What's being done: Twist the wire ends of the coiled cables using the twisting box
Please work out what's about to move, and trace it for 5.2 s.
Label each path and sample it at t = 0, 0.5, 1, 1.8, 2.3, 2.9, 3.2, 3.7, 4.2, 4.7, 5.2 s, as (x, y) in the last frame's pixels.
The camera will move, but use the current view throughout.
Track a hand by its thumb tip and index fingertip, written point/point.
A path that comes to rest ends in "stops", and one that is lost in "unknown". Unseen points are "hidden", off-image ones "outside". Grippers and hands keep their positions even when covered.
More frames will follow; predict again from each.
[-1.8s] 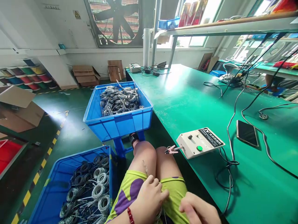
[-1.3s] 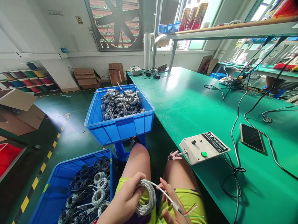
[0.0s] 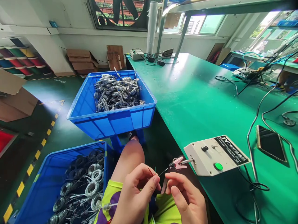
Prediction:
coiled silver cable: (143, 194) (151, 198) (152, 192) (153, 190) (155, 198) (153, 193) (153, 192) (153, 189) (152, 184) (153, 178) (154, 178)
left hand: (161, 173)/(158, 183) (169, 192)/(168, 197) (165, 182)/(165, 188) (164, 179)/(166, 183) (164, 192)/(174, 198) (165, 183)/(169, 186) (166, 183)/(170, 185) (165, 181)/(168, 182) (161, 173)/(165, 175) (164, 168)/(166, 170) (164, 168)/(166, 169)
right hand: (168, 182)/(163, 179) (169, 178)/(165, 184) (171, 179)/(164, 184) (166, 179)/(164, 182) (172, 178)/(169, 183) (165, 186)/(165, 186) (167, 183)/(167, 185) (168, 185)/(172, 186) (186, 165)/(174, 176) (186, 162)/(177, 161) (186, 163)/(176, 157)

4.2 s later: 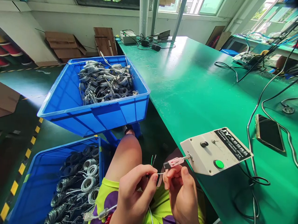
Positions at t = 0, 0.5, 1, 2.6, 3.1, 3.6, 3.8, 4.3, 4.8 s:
coiled silver cable: (143, 188) (146, 180) (147, 179) (146, 181) (144, 186) (149, 200) (150, 200) (148, 198) (147, 194)
left hand: (154, 174)/(158, 176) (157, 168)/(160, 170) (158, 167)/(160, 169) (157, 168)/(161, 170) (154, 176)/(157, 176) (160, 191)/(165, 192) (159, 198)/(169, 197) (157, 187)/(166, 192) (158, 185)/(164, 185)
right hand: (183, 164)/(169, 175) (183, 161)/(172, 159) (183, 161)/(171, 154) (216, 183)/(219, 182) unknown

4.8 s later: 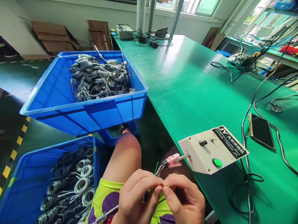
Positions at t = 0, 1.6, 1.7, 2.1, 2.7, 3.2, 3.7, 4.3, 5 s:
coiled silver cable: (145, 197) (145, 178) (145, 179) (144, 182) (147, 195) (143, 189) (144, 179) stops
left hand: (157, 187)/(163, 186) (154, 170)/(159, 169) (153, 169)/(159, 168) (153, 169)/(158, 169) (154, 183)/(161, 184) (152, 176)/(157, 178) (153, 168)/(157, 170) (155, 166)/(159, 168) (156, 167)/(160, 169)

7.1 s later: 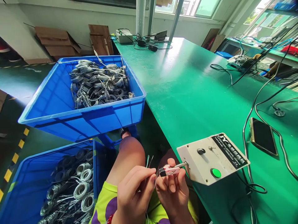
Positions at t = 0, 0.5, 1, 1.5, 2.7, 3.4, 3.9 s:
coiled silver cable: (142, 187) (144, 187) (144, 187) (142, 190) (136, 215) outside outside
left hand: (152, 175)/(157, 174) (154, 174)/(158, 173) (154, 175)/(159, 174) (151, 176)/(156, 176) (147, 200)/(151, 195) (141, 216)/(142, 203) (119, 206)/(112, 191)
right hand: (184, 168)/(168, 161) (179, 165)/(167, 160) (181, 166)/(162, 159) (203, 196)/(198, 189) (151, 198)/(143, 186) (143, 198)/(136, 202) (130, 216)/(125, 204)

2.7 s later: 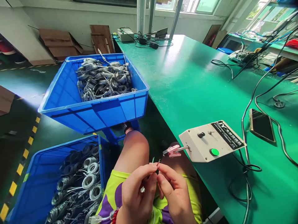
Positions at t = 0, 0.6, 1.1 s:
coiled silver cable: (144, 187) (140, 195) (125, 199)
left hand: (153, 175)/(157, 170) (149, 185)/(149, 174) (129, 179)/(123, 167)
right hand: (157, 174)/(149, 167) (150, 171)/(144, 178) (137, 196)/(132, 186)

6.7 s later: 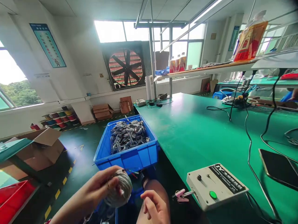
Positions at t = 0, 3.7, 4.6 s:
coiled silver cable: (118, 189) outside outside
left hand: (118, 177)/(124, 176) (165, 223)/outside (169, 222)/outside
right hand: (148, 195)/(139, 199) (169, 220)/outside outside/(167, 219)

